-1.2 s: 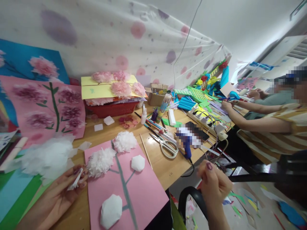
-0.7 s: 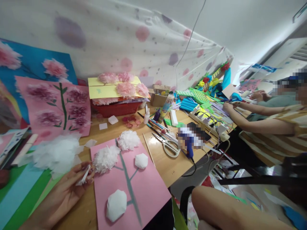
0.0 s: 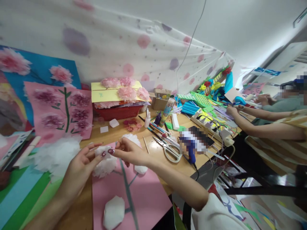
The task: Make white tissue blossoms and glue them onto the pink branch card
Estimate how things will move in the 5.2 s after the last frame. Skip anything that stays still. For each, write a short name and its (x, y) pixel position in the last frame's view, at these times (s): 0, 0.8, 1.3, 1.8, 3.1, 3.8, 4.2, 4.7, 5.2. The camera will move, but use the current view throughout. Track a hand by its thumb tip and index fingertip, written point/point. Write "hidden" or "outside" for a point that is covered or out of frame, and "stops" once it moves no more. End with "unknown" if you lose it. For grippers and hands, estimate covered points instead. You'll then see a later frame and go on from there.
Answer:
small stack of white tissue squares: (103, 151) (112, 160) (115, 153) (109, 165) (112, 167) (112, 172) (112, 169) stops
left hand: (109, 156)/(103, 145) (110, 164)/(114, 163) (111, 158)/(113, 156) (107, 161)/(107, 159) (105, 164)/(102, 161) (108, 167)/(105, 158) (112, 173)/(111, 167) (104, 169)/(107, 170) (105, 171)/(105, 172)
right hand: (107, 157)/(118, 151) (112, 156)/(106, 159) (118, 147)/(112, 148) (114, 156)/(102, 163) (112, 168)/(108, 164) (113, 164)/(117, 167) (113, 162)/(119, 165) (116, 165)/(115, 166) (116, 166)/(115, 166)

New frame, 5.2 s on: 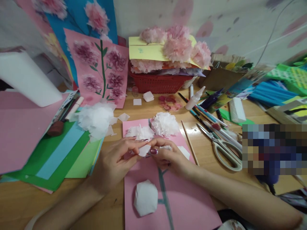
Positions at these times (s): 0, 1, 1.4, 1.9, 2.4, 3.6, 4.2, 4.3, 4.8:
thin white tissue square: hidden (125, 131) (100, 125) hidden hidden hidden hidden hidden hidden
thin white tissue square: hidden hidden hidden hidden hidden hidden hidden (132, 135) (104, 124)
left hand: (138, 152)/(139, 155) (120, 125)/(121, 126) (109, 122)/(107, 115) (140, 148)/(142, 153) (140, 148)/(138, 155) (140, 147)/(137, 152) (132, 137)/(133, 137) (126, 131)/(127, 130) (114, 121)/(115, 116)
right hand: (152, 152)/(150, 150) (147, 146)/(150, 150) (148, 145)/(151, 149) (150, 143)/(152, 150) (149, 150)/(149, 150) (149, 150)/(149, 151) (148, 148)/(151, 150) stops

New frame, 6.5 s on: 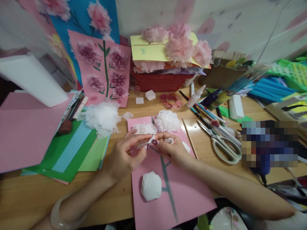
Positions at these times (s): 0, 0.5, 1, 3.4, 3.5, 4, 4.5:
small stack of white tissue squares: (152, 141) (151, 139) (150, 141) (165, 150) (164, 155) (160, 152) (149, 151)
left hand: (145, 146)/(153, 139) (145, 141)/(147, 140) (146, 144)/(143, 145) (153, 181)/(155, 177) (166, 165)/(166, 156) (147, 144)/(147, 147) (149, 149)/(139, 152)
right hand: (155, 140)/(154, 141) (155, 139)/(151, 143) (153, 141)/(152, 145) (160, 132)/(151, 141) (157, 132)/(151, 142) (155, 132)/(148, 140) (153, 149)/(154, 149)

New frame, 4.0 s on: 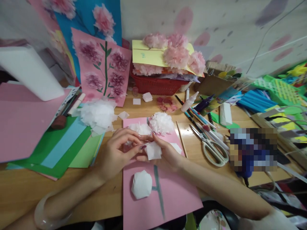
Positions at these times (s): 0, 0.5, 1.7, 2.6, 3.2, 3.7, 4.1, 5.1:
small stack of white tissue squares: (153, 151) (142, 149) (143, 144) (141, 148) (140, 148) (140, 150) (141, 148) (111, 126)
left hand: (141, 142)/(140, 146) (142, 147)/(132, 150) (138, 144)/(140, 146) (140, 147)/(137, 154) (141, 148)/(137, 153) (142, 151)/(138, 154) (136, 150)/(139, 152) (104, 125)/(107, 128)
right hand: (150, 132)/(142, 139) (146, 147)/(147, 148) (146, 145)/(145, 147) (141, 156)/(144, 153) (141, 153)/(141, 154) (141, 153)/(143, 155) (144, 149)/(144, 152) (143, 137)/(143, 140)

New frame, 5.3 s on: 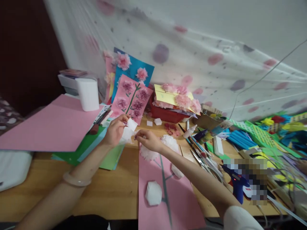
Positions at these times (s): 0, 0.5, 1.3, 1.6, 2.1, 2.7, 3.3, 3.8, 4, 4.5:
small stack of white tissue squares: (131, 125) (147, 145) (157, 155) (161, 153) (159, 154) (156, 153) (156, 155) (156, 153) (156, 153) (157, 155)
left hand: (125, 124)/(127, 125) (142, 143)/(142, 145) (156, 150)/(155, 148) (159, 155)/(161, 153) (158, 156)/(156, 158) (153, 149)/(152, 149) (155, 152)/(155, 152) (149, 143)/(148, 148) (146, 138)/(145, 142) (157, 154)/(159, 146)
right hand: (137, 138)/(136, 140) (154, 140)/(150, 147) (160, 152)/(160, 158) (165, 151)/(159, 158) (162, 155)/(158, 159) (159, 156)/(158, 160) (158, 157)/(156, 160) (158, 156)/(159, 161) stops

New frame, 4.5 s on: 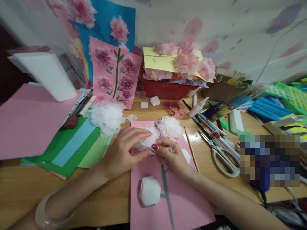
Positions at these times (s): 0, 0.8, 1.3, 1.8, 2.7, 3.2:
left hand: (150, 146)/(151, 135) (151, 151)/(146, 151) (140, 135)/(139, 136) (148, 142)/(146, 144) unknown

